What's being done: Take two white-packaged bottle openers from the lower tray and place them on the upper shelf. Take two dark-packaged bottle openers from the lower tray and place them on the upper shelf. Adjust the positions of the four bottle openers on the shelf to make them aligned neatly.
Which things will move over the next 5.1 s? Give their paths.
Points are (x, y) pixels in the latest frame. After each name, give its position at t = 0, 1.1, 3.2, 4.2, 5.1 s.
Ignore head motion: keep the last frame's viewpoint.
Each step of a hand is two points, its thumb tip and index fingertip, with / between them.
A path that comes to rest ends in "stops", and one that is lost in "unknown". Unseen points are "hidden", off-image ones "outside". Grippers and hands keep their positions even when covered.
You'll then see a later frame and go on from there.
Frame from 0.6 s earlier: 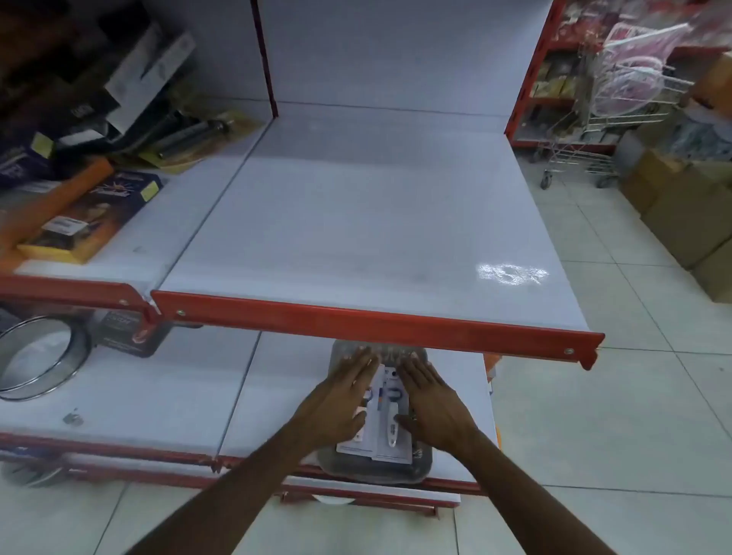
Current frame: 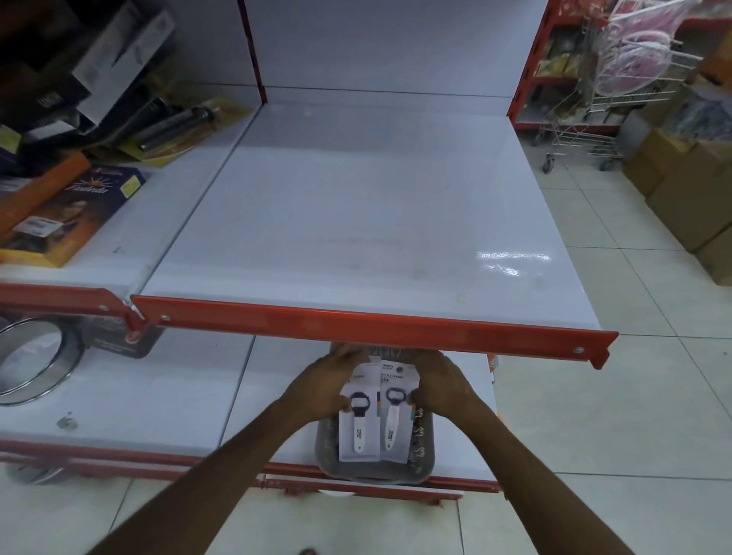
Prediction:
packaged white-handled bottle opener: (359, 419) (303, 247) (316, 266) stops
packaged white-handled bottle opener: (395, 414) (386, 246) (375, 275) stops
packaged dark-handled bottle opener: hidden hidden (355, 419) (420, 240) (429, 272)
packaged dark-handled bottle opener: hidden hidden (394, 417) (486, 243) (492, 278)
left hand: (352, 406)/(367, 355) (298, 199)/(290, 184) (356, 413)/(366, 353) (425, 198)/(410, 166) (431, 303)/(440, 237)
right hand: (405, 401)/(399, 363) (406, 195)/(400, 186) (401, 398)/(390, 368) (503, 188)/(512, 174) (485, 278)/(479, 237)

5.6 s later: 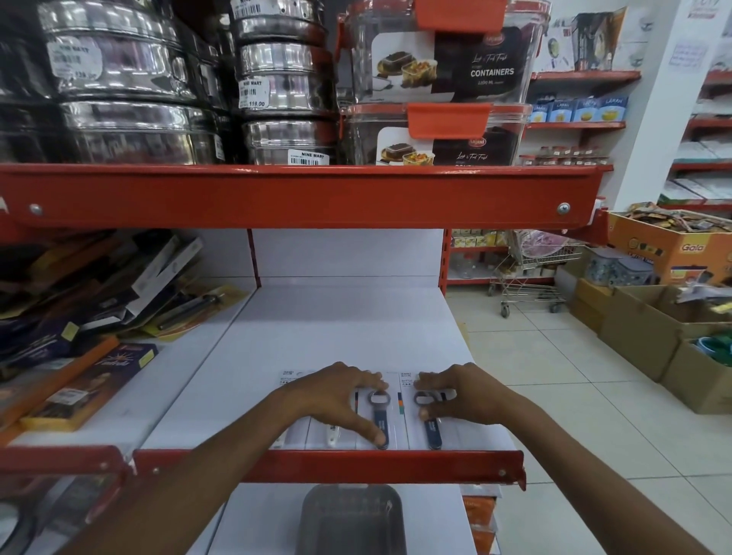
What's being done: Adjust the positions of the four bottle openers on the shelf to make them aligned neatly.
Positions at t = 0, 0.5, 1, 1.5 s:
left hand: (383, 441)/(388, 381) (367, 432)/(378, 370) (328, 442)/(346, 378) (286, 431)/(300, 376)
right hand: (420, 411)/(414, 380) (413, 408)/(412, 379) (395, 426)/(390, 390) (395, 429)/(390, 392)

